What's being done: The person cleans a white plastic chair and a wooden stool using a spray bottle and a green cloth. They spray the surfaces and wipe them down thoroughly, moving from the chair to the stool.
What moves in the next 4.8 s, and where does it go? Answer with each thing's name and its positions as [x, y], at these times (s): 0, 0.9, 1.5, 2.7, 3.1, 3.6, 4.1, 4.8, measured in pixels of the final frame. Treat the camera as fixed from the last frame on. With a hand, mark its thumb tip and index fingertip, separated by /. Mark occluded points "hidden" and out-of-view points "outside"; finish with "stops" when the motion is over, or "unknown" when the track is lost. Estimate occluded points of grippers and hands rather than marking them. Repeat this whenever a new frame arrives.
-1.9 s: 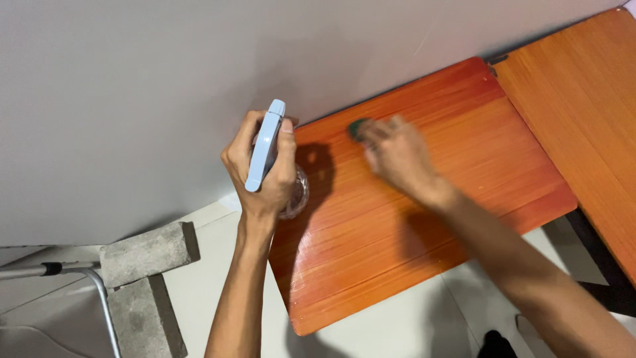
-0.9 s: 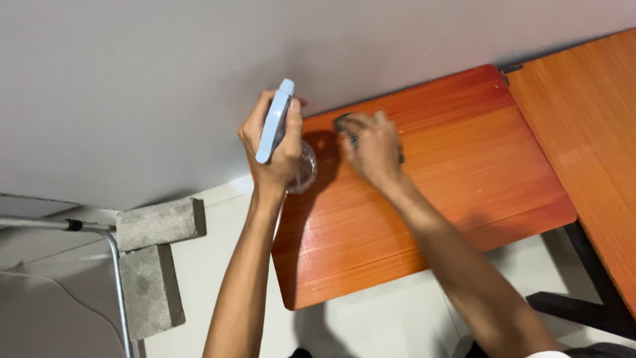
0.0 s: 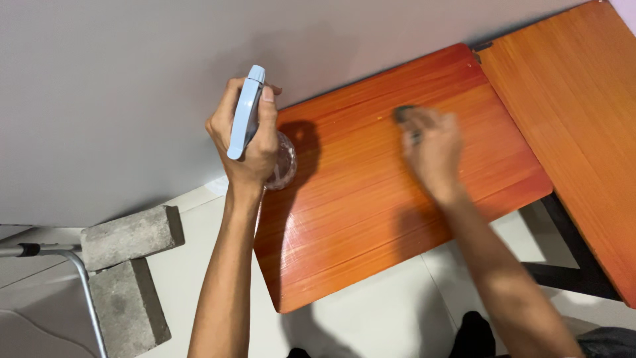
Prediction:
clear spray bottle with blue trigger: [256, 131] [297, 192] [270, 168] [256, 133] [257, 140] [197, 236] [177, 232] [174, 230]
green cloth: [409, 121] [497, 137] [348, 177] [486, 123] [340, 173] [403, 97] [282, 168] [228, 144]
left hand: [267, 89]/[270, 92] [355, 183]/[345, 164] [305, 132]/[300, 131] [266, 85]/[271, 99] [270, 94]/[272, 98] [231, 205]/[230, 210] [207, 192]/[206, 201] [199, 194]/[201, 198]
right hand: [411, 129]/[408, 113] [492, 138]/[496, 130] [343, 190]/[338, 169] [480, 126]/[482, 112] [338, 188]/[331, 170] [397, 95]/[398, 86] [281, 176]/[273, 162] [219, 155]/[211, 144]

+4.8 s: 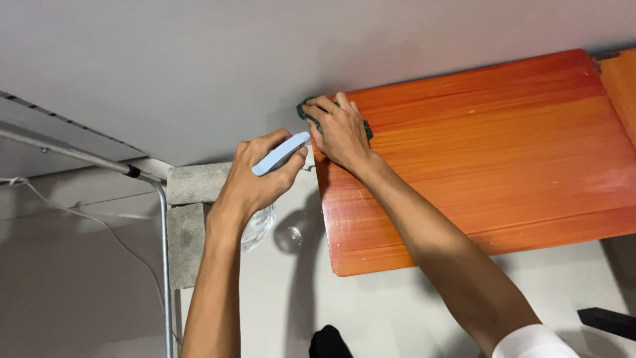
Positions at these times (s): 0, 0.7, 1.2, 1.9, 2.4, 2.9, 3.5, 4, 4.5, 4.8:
clear spray bottle with blue trigger: [269, 181] [256, 188] [269, 185] [292, 173] [293, 173] [299, 170] [279, 187] [271, 189] stops
green cloth: [320, 114] [551, 72] [387, 95] [509, 73] [363, 96] [543, 83] [402, 110] [370, 148] [329, 147] [363, 153]
left hand: [299, 152]/[297, 157] [285, 158]/[281, 165] [299, 155]/[295, 163] [323, 148]/[322, 153] [325, 147]/[324, 150] [330, 148]/[329, 151] [317, 165]/[317, 164] [310, 168]/[308, 162] [308, 169]/[305, 157] [312, 170]/[303, 154]
right hand: [310, 123]/[305, 111] [549, 85]/[553, 77] [374, 104]/[374, 85] [501, 69]/[514, 69] [356, 104]/[361, 92] [532, 90]/[537, 77] [395, 119]/[391, 102] [367, 155]/[359, 144] [323, 161]/[313, 148] [364, 163]/[355, 149]

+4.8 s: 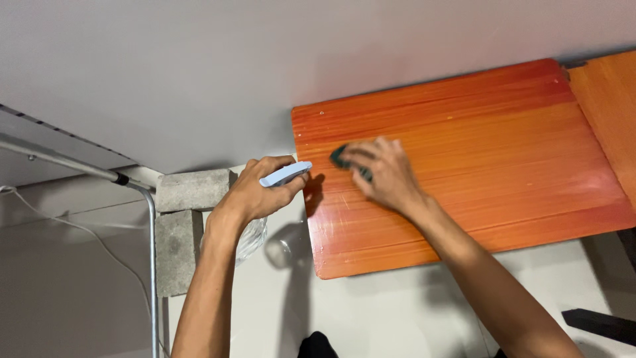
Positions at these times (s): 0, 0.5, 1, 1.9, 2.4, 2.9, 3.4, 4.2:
clear spray bottle with blue trigger: [266, 199] [273, 195] [293, 194] [299, 207] [287, 230] [289, 219] [286, 204] [294, 184]
green cloth: [353, 161] [347, 175] [472, 135] [415, 164] [523, 127] [420, 159] [435, 174] [401, 192]
left hand: [304, 179]/[295, 164] [313, 178]/[299, 159] [341, 181]/[334, 167] [351, 199]/[336, 174] [344, 222]/[339, 210] [340, 210]/[328, 185] [337, 191]/[319, 166] [341, 167]/[326, 140]
right hand: [354, 171]/[345, 158] [345, 188]/[333, 172] [467, 140]/[468, 127] [410, 178]/[409, 159] [516, 134]/[526, 124] [417, 168]/[416, 154] [427, 178]/[429, 167] [392, 201]/[389, 184]

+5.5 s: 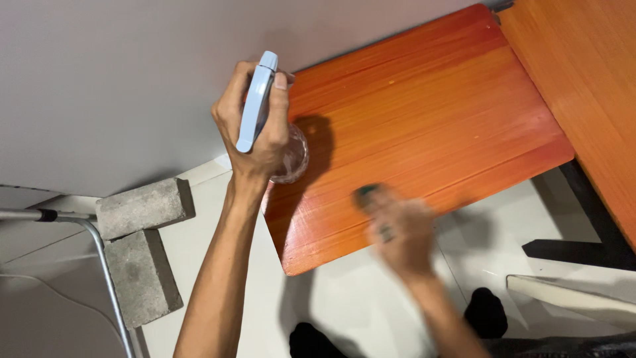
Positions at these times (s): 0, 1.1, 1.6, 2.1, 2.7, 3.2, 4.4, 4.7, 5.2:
clear spray bottle with blue trigger: [266, 121] [265, 120] [261, 120] [222, 110] [231, 109] [228, 109] [240, 109] [207, 128] [243, 113]
green cloth: [376, 205] [457, 133] [346, 183] [295, 219] [340, 155] [390, 181] [362, 110] [268, 122] [454, 46]
left hand: [278, 75]/[279, 75] [274, 72]/[276, 74] [269, 73]/[270, 80] [218, 60]/[223, 65] [232, 60]/[232, 70] [229, 61]/[231, 69] [244, 61]/[246, 66] [205, 80]/[210, 82] [250, 65]/[250, 68]
right hand: [376, 219]/[375, 198] [448, 137]/[454, 120] [342, 192]/[337, 172] [285, 241]/[275, 221] [333, 168]/[330, 152] [387, 187]/[387, 171] [356, 120]/[357, 107] [264, 135]/[256, 119] [445, 50]/[448, 40]

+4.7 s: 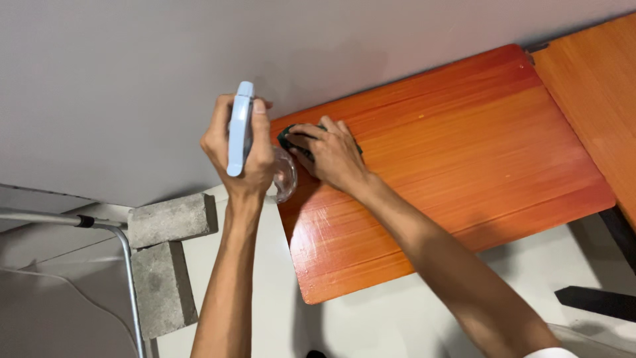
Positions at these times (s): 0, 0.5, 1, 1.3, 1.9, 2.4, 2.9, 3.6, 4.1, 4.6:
clear spray bottle with blue trigger: [252, 145] [287, 133] [329, 109] [337, 104] [380, 105] [385, 180] [389, 161] [362, 158] [289, 133] [267, 126]
green cloth: [302, 140] [487, 75] [429, 87] [508, 62] [535, 53] [586, 143] [462, 131] [477, 93] [538, 162] [417, 118]
left hand: [256, 101]/[259, 104] [299, 90]/[297, 92] [344, 65]/[340, 71] [354, 59]/[348, 64] [415, 71]/[404, 76] [440, 174]/[423, 177] [431, 138]/[423, 139] [387, 131]/[386, 125] [295, 90]/[301, 91] [273, 86]/[279, 93]
right hand: [297, 152]/[291, 136] [478, 79]/[481, 69] [426, 96]/[425, 81] [496, 70]/[499, 62] [540, 64]/[532, 49] [588, 149]/[586, 139] [450, 144]/[446, 126] [463, 98]/[466, 83] [535, 170]/[533, 151] [406, 130]/[403, 110]

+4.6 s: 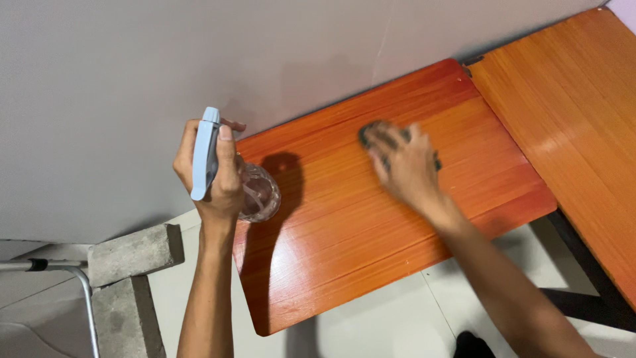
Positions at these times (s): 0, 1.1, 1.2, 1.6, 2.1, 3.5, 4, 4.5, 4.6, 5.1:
clear spray bottle with blue trigger: [223, 167] [218, 174] [218, 175] [198, 199] [198, 202] [198, 200] stops
green cloth: [384, 140] [323, 244] [337, 253] [337, 177] [331, 234] [274, 279] [292, 264] [306, 249] [308, 267] [363, 208]
left hand: [224, 128]/[233, 133] [221, 132]/[229, 134] [222, 132]/[229, 134] [198, 155]/[208, 156] [199, 160]/[208, 162] [199, 157]/[208, 159] [199, 157]/[207, 159] [200, 157]/[206, 158] [201, 159]/[209, 159] [204, 158]/[211, 159]
right hand: [374, 153]/[369, 133] [320, 269]/[302, 250] [334, 276]/[315, 260] [324, 197]/[319, 177] [330, 253]/[311, 239] [276, 307]/[253, 296] [289, 291]/[270, 278] [305, 270]/[285, 259] [311, 287]/[288, 279] [355, 223]/[344, 204]

